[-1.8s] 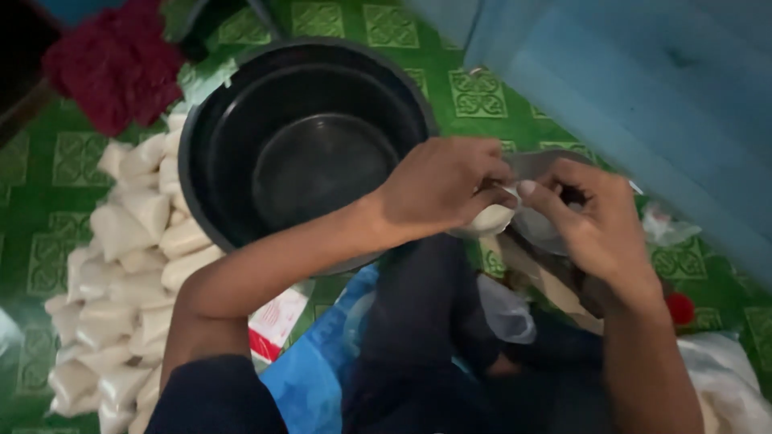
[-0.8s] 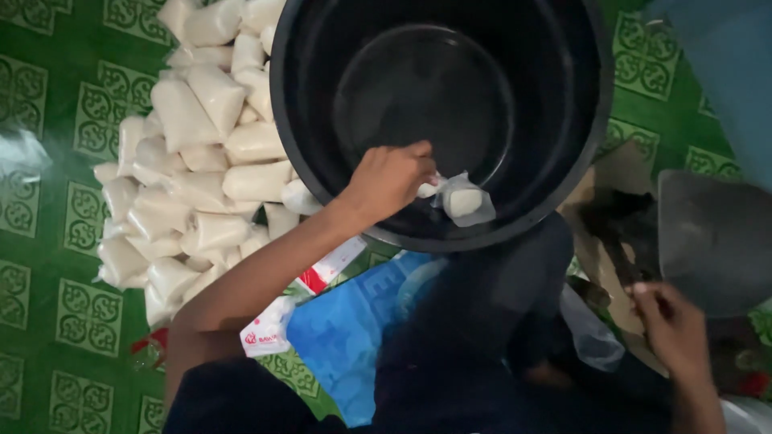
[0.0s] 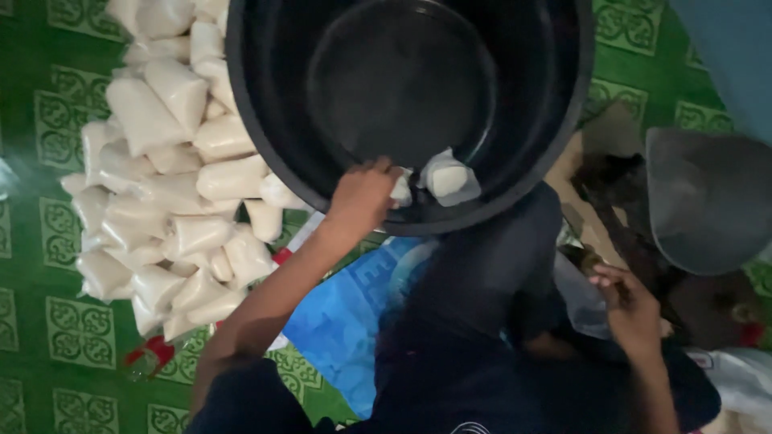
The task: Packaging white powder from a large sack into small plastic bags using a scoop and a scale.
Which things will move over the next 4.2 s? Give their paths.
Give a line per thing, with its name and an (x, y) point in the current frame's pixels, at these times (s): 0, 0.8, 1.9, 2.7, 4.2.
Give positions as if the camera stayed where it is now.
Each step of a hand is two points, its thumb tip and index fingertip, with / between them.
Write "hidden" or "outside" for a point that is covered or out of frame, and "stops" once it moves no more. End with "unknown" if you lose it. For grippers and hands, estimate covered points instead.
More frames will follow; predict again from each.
pack of plastic bags with red stripe: (579, 298) (579, 298) (636, 373) (626, 379) (682, 394)
left hand: (391, 204)/(398, 176) (564, 385)/(604, 345) (612, 348)/(649, 303) (617, 349)/(638, 348) (623, 327)/(636, 322)
right hand: (600, 280)/(597, 270) (637, 382)/(577, 342) (756, 428)/(759, 405) (622, 418)/(603, 394) outside/(739, 432)

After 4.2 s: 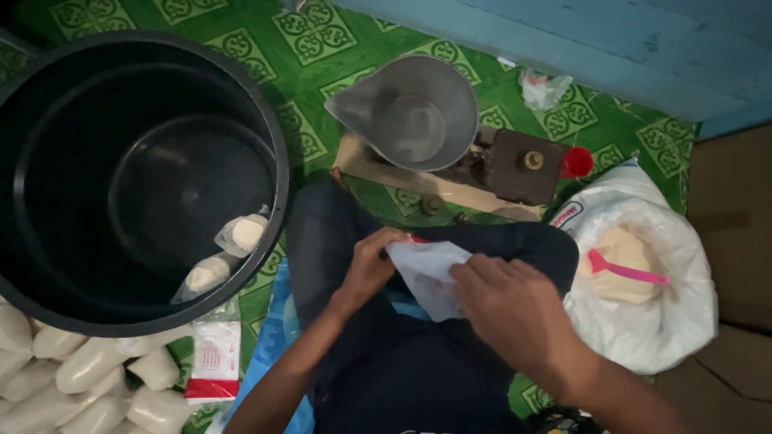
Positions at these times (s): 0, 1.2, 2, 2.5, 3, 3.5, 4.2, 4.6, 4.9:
pack of plastic bags with red stripe: (432, 275) (426, 272) (426, 269) (422, 251) (412, 231) stops
empty clear plastic bag: hidden (605, 251) (539, 248) (496, 235) (414, 234) (370, 267) (334, 251) (333, 245) (331, 244)
left hand: (409, 251)/(409, 242) (421, 233)/(413, 231) (392, 247)/(399, 251) (390, 248)/(403, 233) (395, 262)/(395, 250) (371, 257)/(383, 250) (343, 251)/(374, 246) (335, 242)/(373, 241) (338, 246)/(373, 238)
right hand: (457, 286)/(453, 277) (689, 255)/(681, 270) (607, 248)/(601, 250) (531, 246)/(528, 239) (417, 265)/(413, 263) (411, 229)/(389, 225) (438, 151)/(446, 138) (435, 140)/(445, 135) (444, 138)/(444, 137)

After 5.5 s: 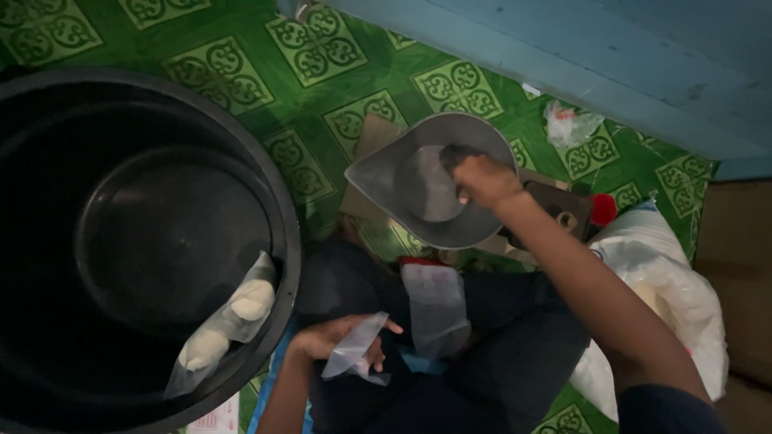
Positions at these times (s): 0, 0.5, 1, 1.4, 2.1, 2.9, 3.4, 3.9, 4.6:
empty clear plastic bag: (355, 347) (355, 348) (354, 349) (355, 349) (354, 348) (354, 349) (357, 352) (334, 337) (291, 302)
left hand: (361, 363)/(400, 330) (363, 362)/(400, 330) (363, 360)/(401, 329) (362, 366)/(402, 329) (359, 360)/(400, 328) (360, 359)/(401, 329) (363, 355)/(402, 326) (360, 326)/(371, 302) (316, 269)/(337, 308)
right hand: (465, 198)/(468, 198) (478, 184)/(474, 189) (471, 187)/(471, 194) (450, 180)/(463, 183) (447, 182)/(456, 185) (440, 194)/(448, 201) (460, 208)/(458, 216) (627, 308)/(621, 310) (727, 352)/(729, 350)

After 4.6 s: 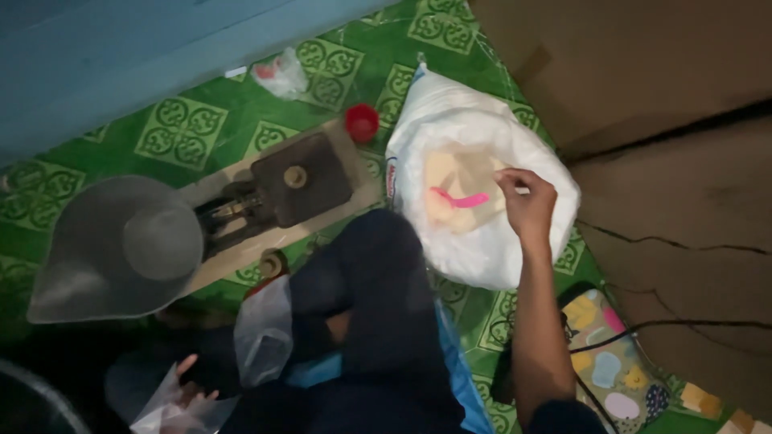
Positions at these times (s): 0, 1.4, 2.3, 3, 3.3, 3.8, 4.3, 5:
empty clear plastic bag: (172, 407) (179, 404) (185, 397) (286, 306) (297, 301) (200, 336) (184, 350) (212, 364)
left hand: (187, 361)/(228, 377) (155, 382)/(186, 364) (203, 346)/(232, 344) (261, 287)/(270, 274) (277, 283)/(288, 277) (221, 334)/(220, 328) (130, 413)/(155, 377) (219, 373)/(213, 359)
right hand: (498, 176)/(499, 173) (498, 187)/(486, 174) (495, 185)/(488, 182) (490, 228)/(514, 208) (307, 380)/(309, 329) (208, 378)/(216, 375) (237, 299)/(235, 293) (241, 361)/(245, 342)

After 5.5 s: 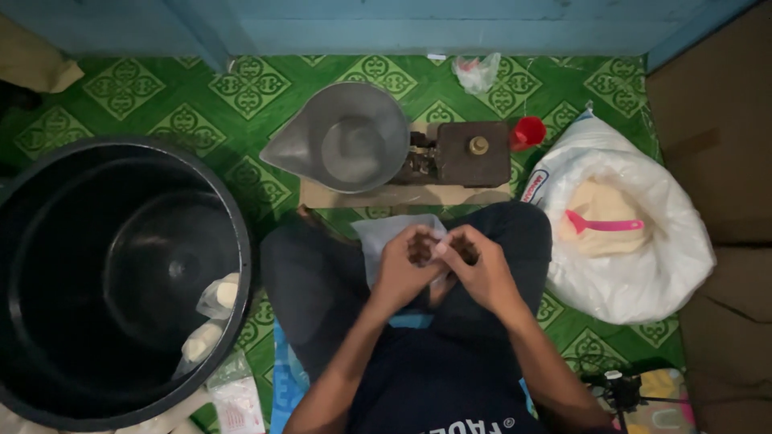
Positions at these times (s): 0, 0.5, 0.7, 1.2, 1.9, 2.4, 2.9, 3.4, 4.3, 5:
pack of plastic bags with red stripe: (379, 256) (379, 256) (392, 267) (404, 257) (597, 233) (685, 222) (679, 176) (572, 181) (398, 262) (386, 262)
empty clear plastic bag: (404, 234) (365, 246) (321, 285) (315, 364) outside outside outside outside (351, 298) (480, 219)
left hand: (450, 263)/(439, 236) (362, 252)/(358, 251) (307, 293)/(296, 300) (297, 386)/(289, 394) outside outside outside outside (353, 296)/(344, 304) (498, 233)/(478, 210)
right hand: (439, 246)/(443, 244) (442, 249)/(442, 231) (417, 296)/(410, 255) (429, 258)/(419, 249) (378, 295)/(384, 239) (434, 343)/(397, 335) (418, 309)/(389, 298) (630, 181)/(642, 181) (419, 293)/(409, 274) (494, 208)/(489, 203)

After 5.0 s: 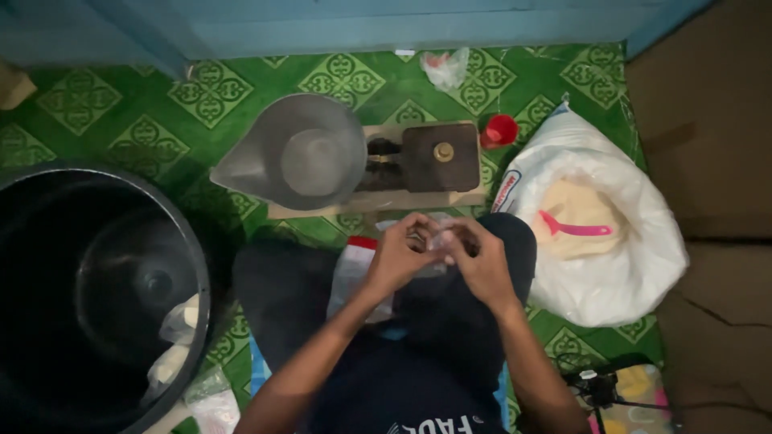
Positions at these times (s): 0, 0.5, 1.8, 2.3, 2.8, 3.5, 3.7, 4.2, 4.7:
empty clear plastic bag: (432, 241) (464, 231) (527, 231) (525, 223) (535, 227) (535, 228) (512, 230) (483, 239) (482, 249)
left hand: (450, 255)/(432, 230) (478, 226)/(470, 219) (504, 230)/(514, 216) (517, 233)/(524, 202) (526, 239)/(538, 206) (515, 245)/(534, 210) (503, 252)/(525, 216) (471, 244)/(479, 219) (461, 250)/(478, 234)
right hand: (444, 231)/(442, 224) (489, 228)/(494, 229) (552, 231)/(550, 213) outside unknown

